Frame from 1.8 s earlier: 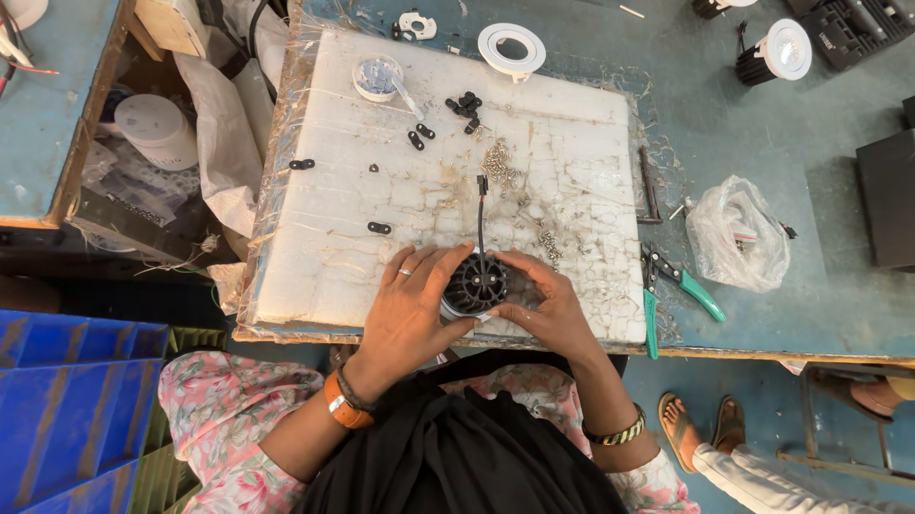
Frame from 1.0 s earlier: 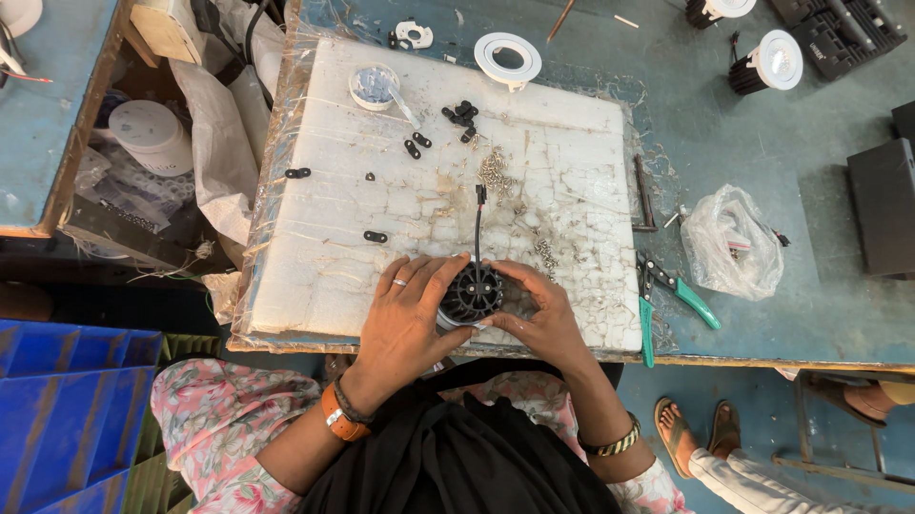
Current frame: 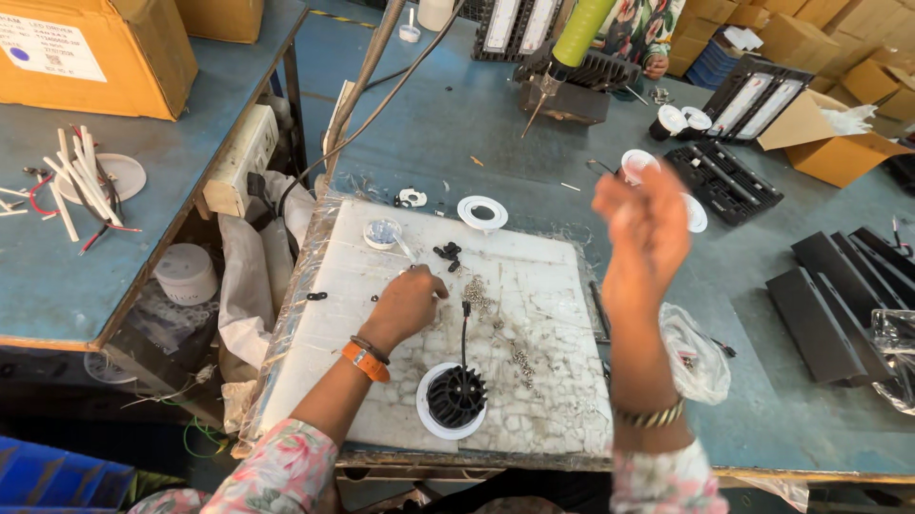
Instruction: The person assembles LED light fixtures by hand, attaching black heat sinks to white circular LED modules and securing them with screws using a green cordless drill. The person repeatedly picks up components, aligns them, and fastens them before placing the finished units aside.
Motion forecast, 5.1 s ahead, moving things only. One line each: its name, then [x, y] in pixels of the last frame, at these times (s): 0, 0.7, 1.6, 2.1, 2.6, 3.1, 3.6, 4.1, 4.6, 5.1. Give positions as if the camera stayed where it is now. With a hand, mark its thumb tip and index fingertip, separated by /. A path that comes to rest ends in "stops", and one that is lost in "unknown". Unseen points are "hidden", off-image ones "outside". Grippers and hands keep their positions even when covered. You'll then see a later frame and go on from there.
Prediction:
green electric screwdriver: [579, 34] outside [615, 361] [646, 384] [642, 377] [646, 371] [609, 382] [596, 386] [592, 379] [665, 232]
left hand: [431, 299]/[442, 297] [446, 275]/[438, 276] [436, 478]/[429, 463] [453, 479]/[441, 467] [459, 486]/[450, 447] [439, 457]/[475, 406] [431, 426]/[473, 406] [428, 424]/[467, 408] [429, 424]/[465, 409] [476, 431]/[449, 369]
right hand: [626, 215]/[651, 174] outside [736, 362]/[649, 345] [827, 415]/[670, 318] [813, 423]/[659, 319] [747, 417]/[637, 323] [638, 445]/[583, 325] [605, 448]/[554, 335] [617, 441]/[552, 335] [691, 251]/[655, 201]

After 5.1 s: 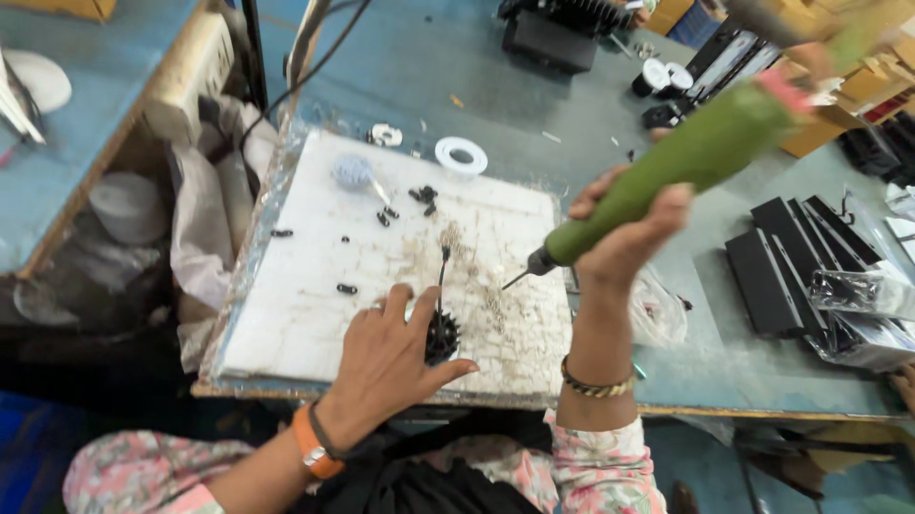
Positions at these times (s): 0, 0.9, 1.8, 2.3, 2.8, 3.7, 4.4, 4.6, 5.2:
green electric screwdriver: [665, 168] [569, 145] [609, 138] [702, 278] [694, 296] [718, 294] [663, 317] [658, 330] [660, 338]
left hand: [458, 369]/[432, 309] [425, 334]/[452, 336] [454, 247]/[436, 250] [419, 377]/[417, 368] [434, 390]/[431, 380] [422, 405]/[455, 334] [433, 323]/[439, 324] [429, 317]/[436, 322] [436, 319]/[445, 317]
right hand: [689, 188]/[655, 141] [588, 142]/[580, 117] [657, 145]/[631, 98] [876, 331]/[754, 216] [881, 368]/[739, 244] [881, 355]/[749, 240] [737, 368]/[635, 272] [755, 389]/[640, 291] [744, 390]/[643, 289]

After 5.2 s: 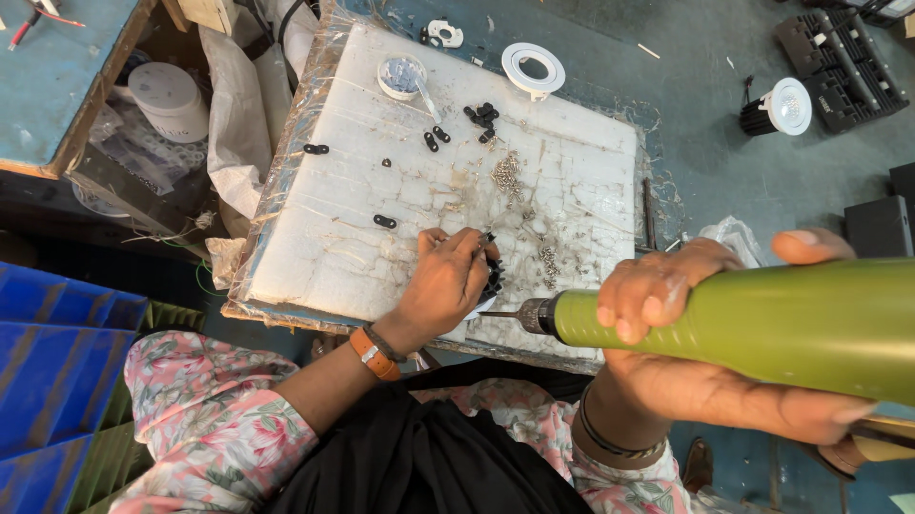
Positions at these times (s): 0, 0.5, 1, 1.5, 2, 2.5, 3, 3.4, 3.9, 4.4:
green electric screwdriver: [751, 320] [777, 318] [805, 269] [701, 46] hidden hidden hidden [640, 81] hidden hidden
left hand: [478, 258]/[487, 257] [486, 277]/[512, 266] [469, 319]/[521, 240] [453, 312]/[497, 266] [463, 308]/[504, 259] [476, 297]/[505, 248] [465, 293]/[503, 253] stops
right hand: [889, 433]/[766, 272] outside/[830, 274] outside/[830, 219] outside [474, 330]/[519, 232] [478, 311]/[510, 226] [476, 311]/[502, 233] [474, 312]/[497, 236] stops

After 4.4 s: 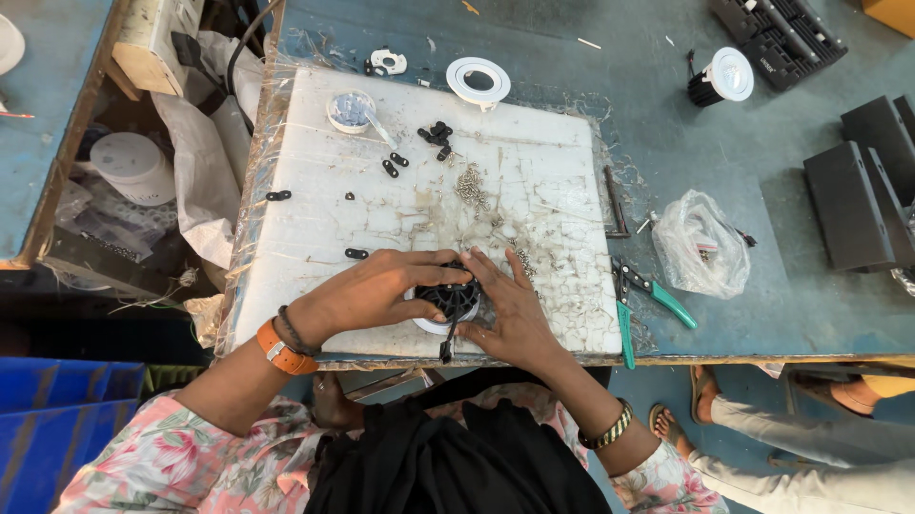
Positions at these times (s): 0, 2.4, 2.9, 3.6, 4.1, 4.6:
black finned heat sink with white rim and wire: [449, 296] [430, 308] [432, 303] [438, 307] stops
green electric screwdriver: hidden [653, 152] [713, 298] [667, 257] [677, 286] [641, 262]
left hand: [436, 323]/[467, 275] [430, 282]/[456, 282] [438, 279]/[462, 278] [446, 281]/[466, 281] stops
right hand: [450, 334]/[465, 252] [791, 101]/[703, 34] [840, 393]/[687, 258] [670, 348]/[575, 229] [681, 368]/[569, 250] [637, 353]/[535, 241]

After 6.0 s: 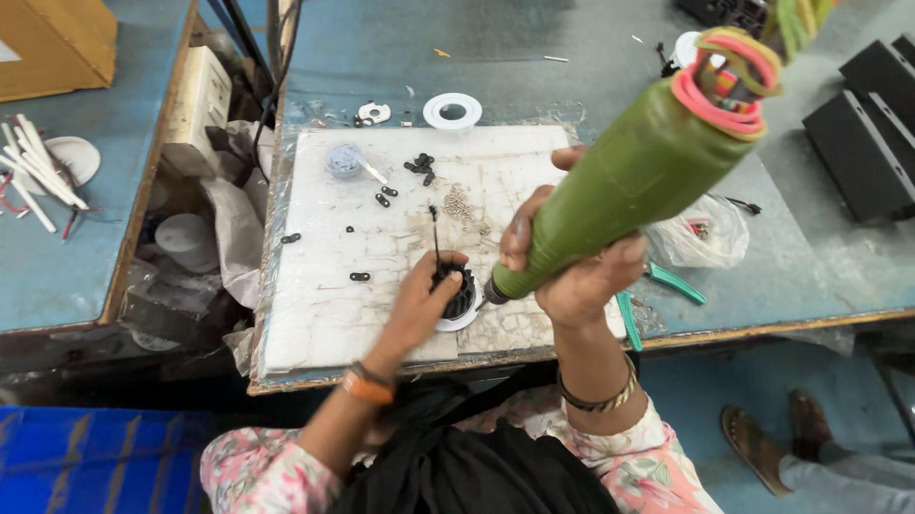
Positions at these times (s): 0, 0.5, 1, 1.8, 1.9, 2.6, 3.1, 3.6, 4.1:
black finned heat sink with white rim and wire: [453, 294] [453, 296] [453, 295] [448, 291] [447, 292] [439, 305] [457, 359] [442, 334] [456, 322]
green electric screwdriver: [615, 186] [590, 194] [576, 201] [602, 286] [588, 257] [575, 95] [603, 77] outside outside
left hand: [457, 282]/[459, 266] [476, 284]/[473, 279] [475, 283]/[475, 277] [479, 284]/[477, 278] [478, 286]/[477, 278] [452, 328]/[466, 267] [458, 373]/[486, 305] [450, 359]/[441, 282] [452, 350]/[440, 276]
right hand: [647, 244]/[558, 165] [617, 246]/[539, 168] [596, 248]/[522, 178] [550, 275]/[488, 264] [580, 275]/[490, 242] [634, 125]/[512, 79] outside/[606, 58] [534, 267]/[550, 160] [504, 319]/[463, 246]

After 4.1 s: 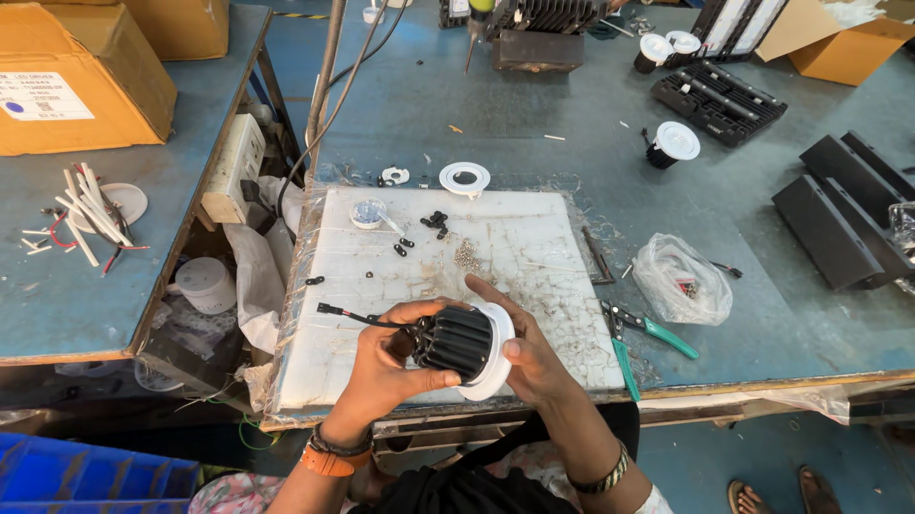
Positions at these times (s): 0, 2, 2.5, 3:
black finned heat sink with white rim and wire: [463, 346] [602, 82] [619, 112] [619, 112]
white plastic trim ring: [465, 177] [465, 177] [473, 161] [462, 305]
right hand: [506, 349]/[466, 284] [545, 117]/[567, 89] [463, 185]/[458, 162] [481, 273]/[465, 277]

